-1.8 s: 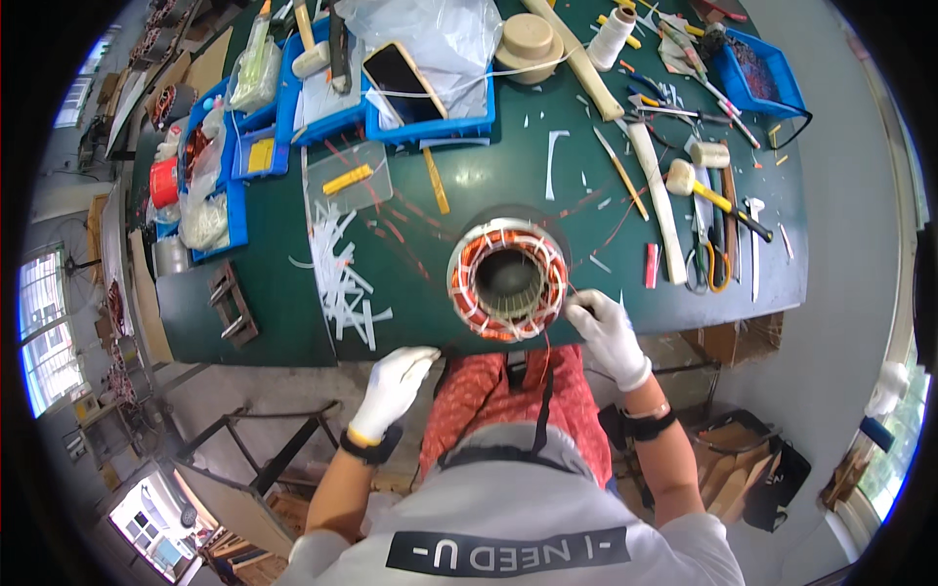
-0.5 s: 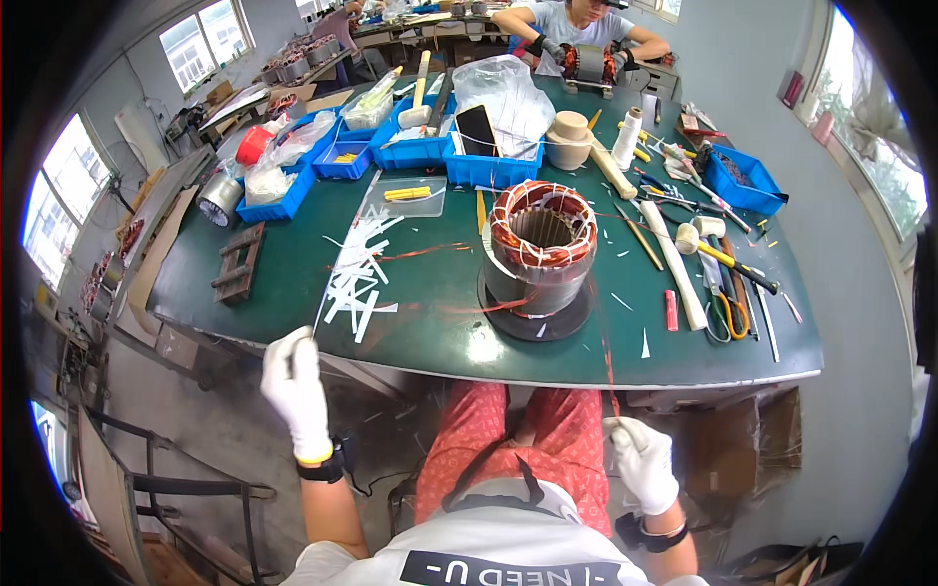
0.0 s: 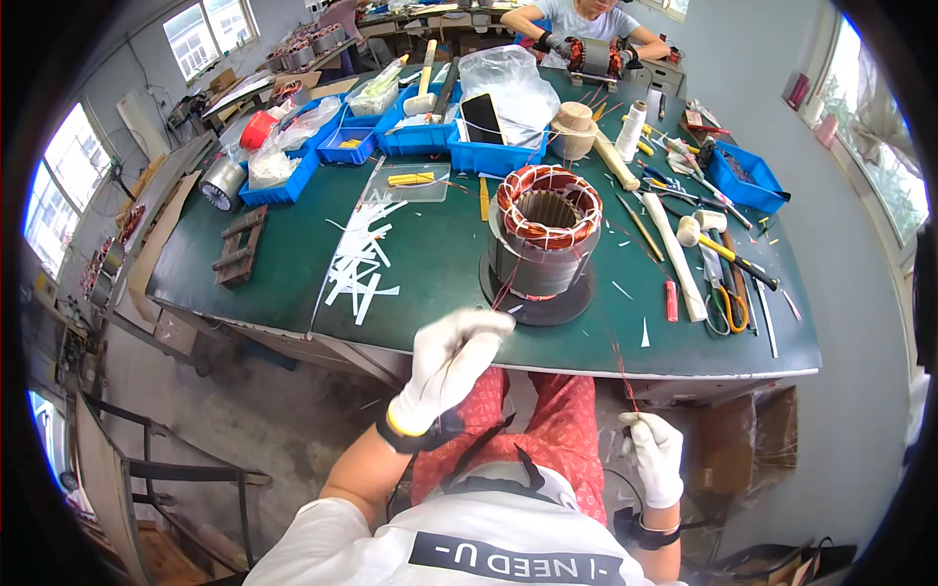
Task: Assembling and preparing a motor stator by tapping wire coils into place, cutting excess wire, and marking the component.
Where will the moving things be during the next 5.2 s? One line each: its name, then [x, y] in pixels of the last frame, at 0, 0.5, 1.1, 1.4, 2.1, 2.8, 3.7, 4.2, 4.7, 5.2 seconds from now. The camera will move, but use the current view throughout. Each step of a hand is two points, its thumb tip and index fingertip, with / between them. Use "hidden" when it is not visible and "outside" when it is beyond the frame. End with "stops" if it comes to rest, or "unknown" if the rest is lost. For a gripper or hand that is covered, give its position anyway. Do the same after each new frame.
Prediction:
small dark piece of sandpaper: hidden [580, 440] hidden hidden hidden [580, 357] [583, 296] hidden hidden hidden
left hand: [490, 337]/[501, 324] [516, 418]/[516, 396] [248, 336]/[265, 282] [521, 332]/[489, 274] [400, 313]/[399, 280] [553, 286]/[582, 295] [546, 285]/[564, 318] [531, 269]/[542, 281] [531, 296]/[543, 300] [511, 343]/[523, 344]
right hand: [633, 426]/[621, 422] [588, 445]/[576, 450] [666, 395]/[653, 391] [600, 280]/[599, 232] [601, 287]/[643, 248] [556, 376]/[548, 344] [595, 265]/[574, 274] [579, 295]/[580, 274] [571, 365]/[566, 349] [569, 403]/[558, 393]

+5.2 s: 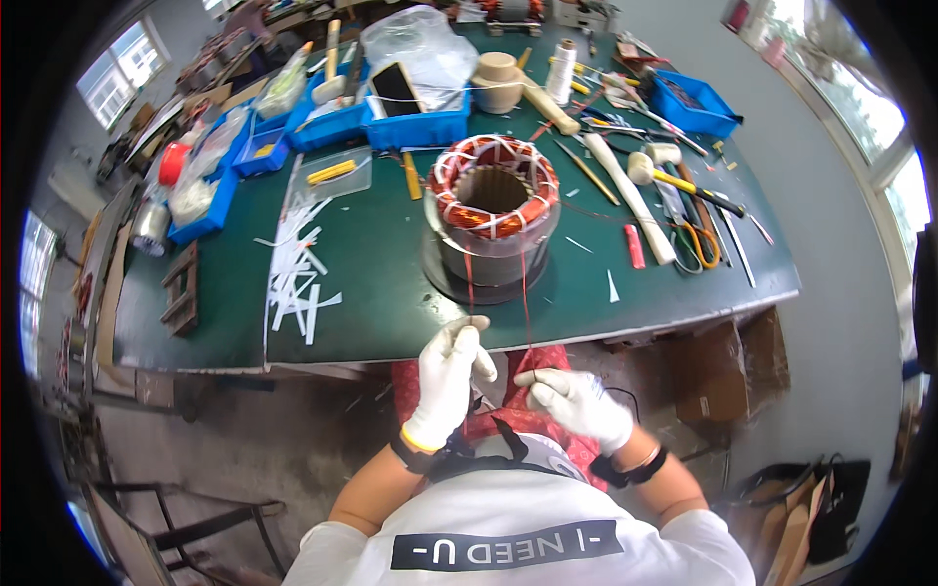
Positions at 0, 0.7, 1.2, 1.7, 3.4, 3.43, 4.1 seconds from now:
scissors with orange and green handles: [689, 231] [706, 244] [536, 338] [545, 337] [579, 335] [580, 334] [604, 274]
left hand: [470, 329]/[484, 326] [477, 338]/[484, 336] [472, 336]/[479, 335] [487, 340]/[493, 341] [519, 324]/[526, 332] [522, 326]/[529, 333] [545, 364]/[560, 321]
right hand: [546, 378]/[532, 368] [701, 258]/[708, 247] [536, 370]/[542, 329] [538, 371]/[560, 336] [574, 371]/[588, 331] [576, 371]/[591, 331] [537, 351]/[517, 324]

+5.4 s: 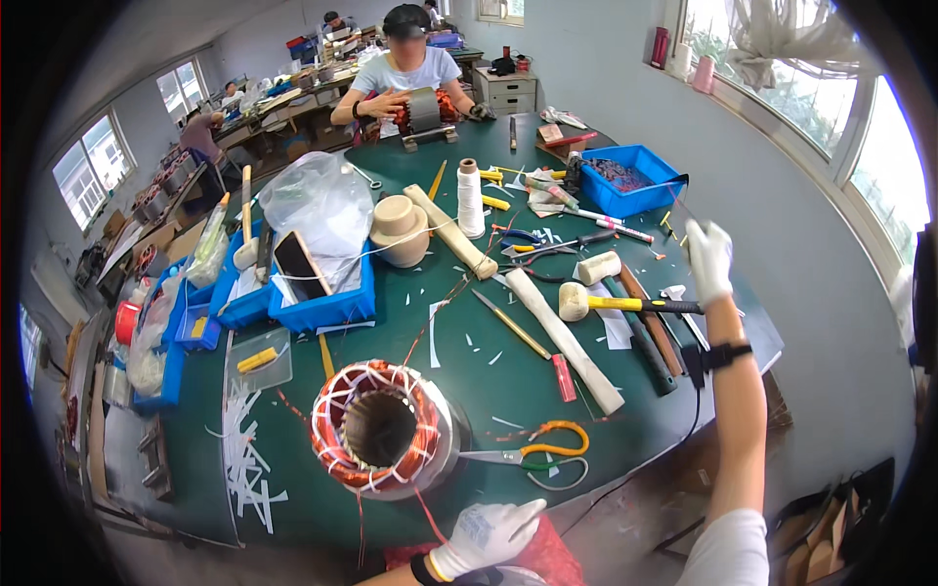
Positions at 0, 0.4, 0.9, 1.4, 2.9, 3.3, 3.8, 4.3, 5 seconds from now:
small dark piece of sandpaper: hidden hidden hidden hidden hidden hidden [389, 486] [478, 495] [505, 468]
left hand: [535, 519]/[541, 501] [538, 516]/[545, 500] [371, 549]/[371, 539] outside/[388, 583] [260, 434]/[285, 412] [281, 451]/[284, 431] outside/[436, 579] [396, 486]/[377, 438] [391, 466]/[382, 433]
right hand: [689, 230]/[689, 243] [636, 236]/[628, 224] [708, 464]/[695, 450] [557, 554]/[561, 537] [685, 483]/[678, 475] [628, 558]/[612, 547] [389, 509]/[361, 506] [445, 517]/[432, 508] [469, 464]/[468, 442]

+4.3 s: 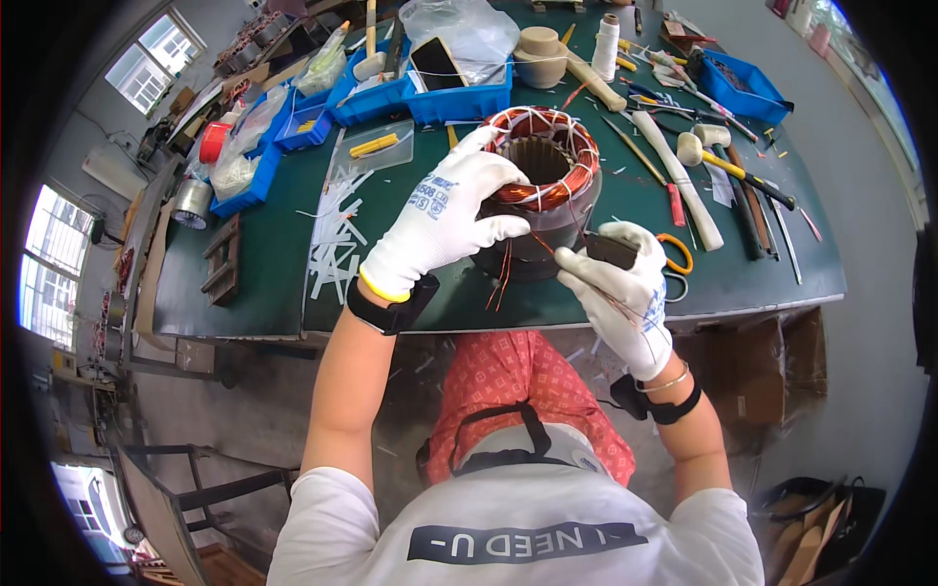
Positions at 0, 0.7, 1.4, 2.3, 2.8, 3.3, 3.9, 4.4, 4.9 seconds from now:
motor stator with copper windings: [539, 179] [541, 181] [537, 179] [527, 185] [531, 190] [529, 184] [521, 187] stops
small dark piece of sandpaper: [611, 251] [648, 217] hidden [608, 189] [608, 192] [628, 164] [624, 199] [451, 360] [532, 154]
left hand: [527, 233]/[517, 184] [529, 208]/[525, 178] [525, 220]/[514, 180] [455, 195]/[455, 171] [526, 216]/[532, 194] [514, 204]/[514, 197] [505, 245]/[501, 236] [452, 290]/[469, 287] [468, 346]/[481, 349]
right hand: [567, 278]/[564, 255] [618, 203]/[616, 187] [587, 211]/[583, 196] [586, 197]/[553, 162] [579, 189]/[551, 167] [581, 200]/[582, 156] [580, 226]/[577, 218] [462, 382]/[437, 369] [511, 194]/[514, 165]

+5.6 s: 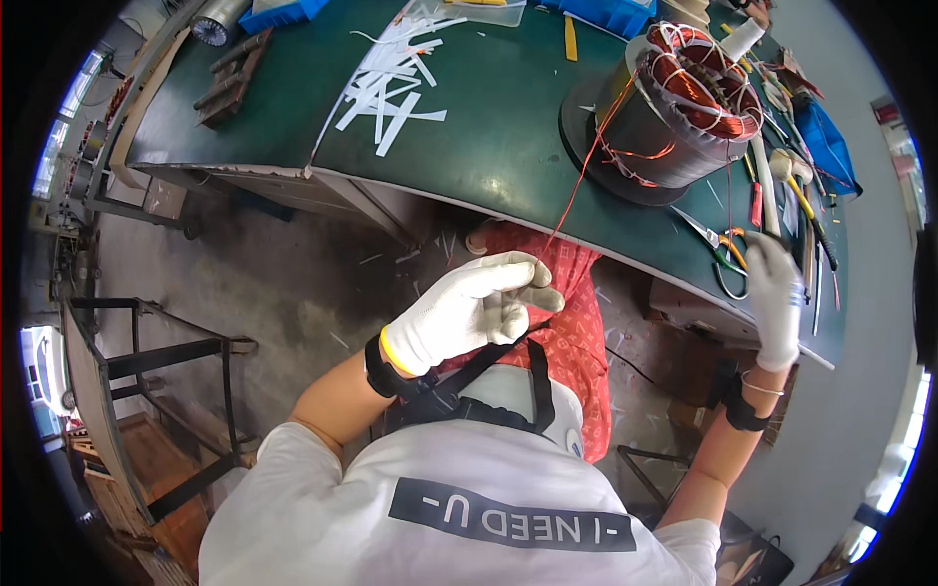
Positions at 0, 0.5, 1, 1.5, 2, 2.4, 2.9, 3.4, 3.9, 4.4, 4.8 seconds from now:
scissors with orange and green handles: [718, 245] [728, 246] [587, 320] [631, 319] [728, 222] stops
small dark piece of sandpaper: hidden hidden hidden hidden [671, 272] [778, 301] [846, 139] [772, 200] [664, 271] [633, 305] [602, 319]
left hand: [519, 264]/[537, 277] [519, 290]/[531, 301] [515, 292]/[525, 296] [520, 305]/[521, 309] [632, 291]/[625, 297] [595, 278]/[594, 288] [499, 141]/[512, 143] [602, 113]/[606, 126] [559, 223]/[569, 231] [576, 237]/[586, 242] [594, 248]/[600, 255]
right hand: [756, 259]/[756, 230] [743, 266]/[747, 239] [582, 361]/[601, 319] [616, 348]/[642, 317] [645, 300]/[644, 267] [748, 290]/[753, 288] [826, 147]/[825, 133] [735, 181]/[729, 172] [689, 257]/[663, 246] [657, 288]/[628, 283] [622, 294]/[588, 297]

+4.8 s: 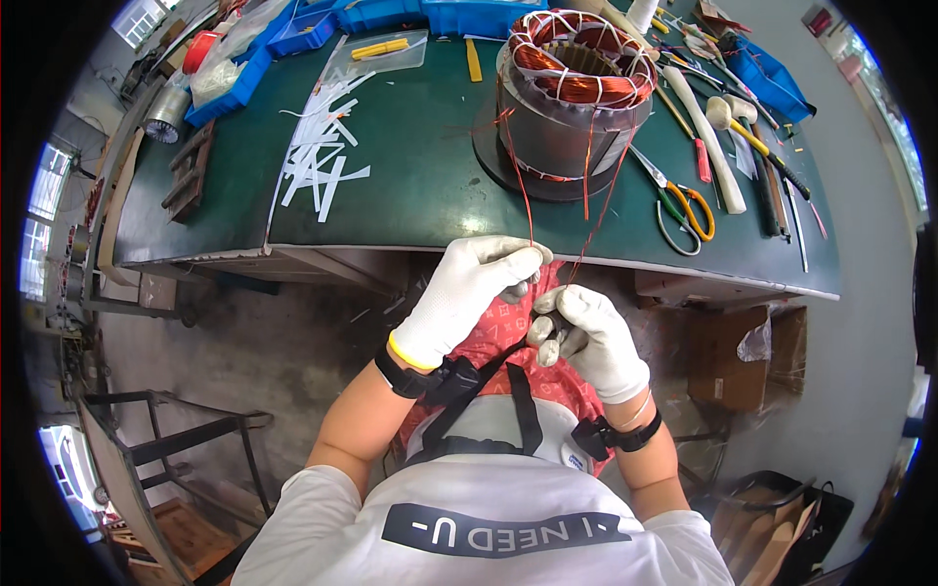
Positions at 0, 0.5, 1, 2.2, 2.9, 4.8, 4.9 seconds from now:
scissors with orange and green handles: [671, 193] [671, 193] [671, 193] [606, 306] [705, 188] [698, 177] [698, 176]
left hand: [531, 256]/[542, 261] [539, 264]/[547, 273] [553, 278]/[558, 289] [552, 292]/[559, 298] [556, 295]/[563, 290] [469, 169]/[507, 179] [472, 171]/[509, 180]
right hand: [570, 294]/[539, 304] [559, 288]/[525, 297] [557, 294]/[525, 307] [601, 351]/[626, 306] [699, 221]/[722, 202] [691, 200]/[689, 186] [689, 201]/[688, 186]

